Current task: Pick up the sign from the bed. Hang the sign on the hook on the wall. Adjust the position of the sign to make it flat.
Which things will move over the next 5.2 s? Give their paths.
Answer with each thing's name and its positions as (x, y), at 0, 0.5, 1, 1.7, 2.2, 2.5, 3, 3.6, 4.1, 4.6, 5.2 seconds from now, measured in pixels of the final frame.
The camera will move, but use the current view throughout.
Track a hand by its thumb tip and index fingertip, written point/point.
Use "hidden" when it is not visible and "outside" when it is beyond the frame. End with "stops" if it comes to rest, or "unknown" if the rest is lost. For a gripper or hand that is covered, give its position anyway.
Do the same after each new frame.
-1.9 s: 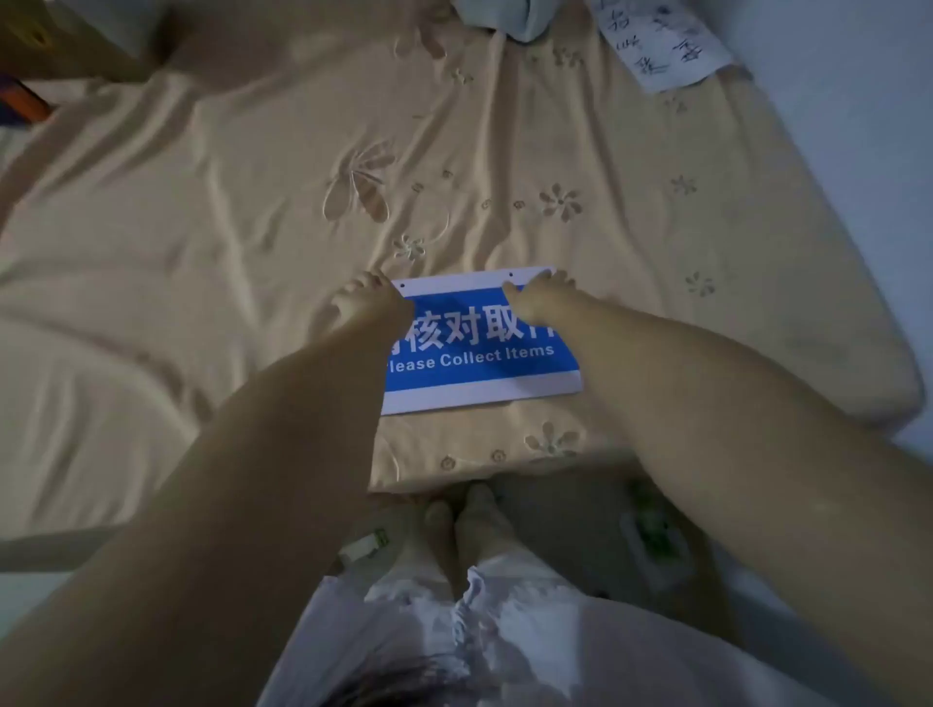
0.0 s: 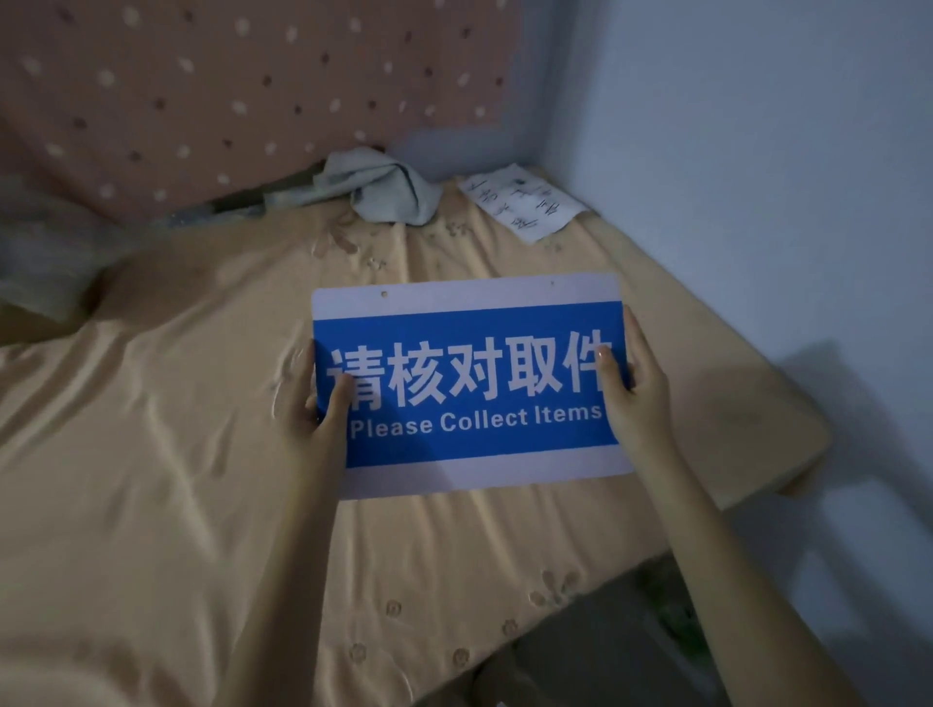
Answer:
blue and white sign: (472, 385) (676, 286) outside hidden hidden hidden hidden hidden hidden hidden hidden
left hand: (344, 370)/(314, 330) (529, 225)/(513, 167) outside outside unknown
right hand: (600, 346)/(618, 305) (907, 304)/outside outside unknown

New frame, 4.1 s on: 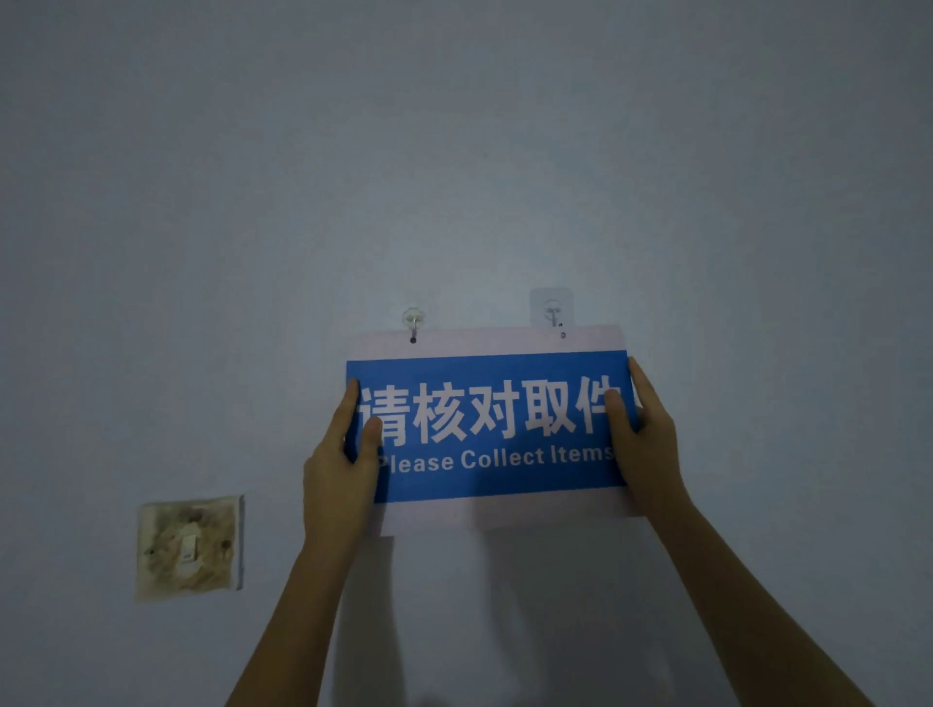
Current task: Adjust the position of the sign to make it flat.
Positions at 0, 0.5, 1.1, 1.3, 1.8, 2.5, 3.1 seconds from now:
blue and white sign: (490, 427) (492, 417) (504, 413) (494, 421) (484, 423) stops
left hand: (372, 419)/(348, 376) (384, 425)/(356, 381) (401, 421)/(371, 381) (385, 418)/(360, 376) (377, 419)/(352, 376) (369, 446)/(352, 395) (454, 545)/(430, 494)
right hand: (613, 391)/(629, 358) (611, 369)/(624, 335) (619, 355)/(628, 319) (613, 375)/(620, 341) (606, 388)/(616, 361) (599, 450)/(625, 424) (538, 500)/(538, 461)

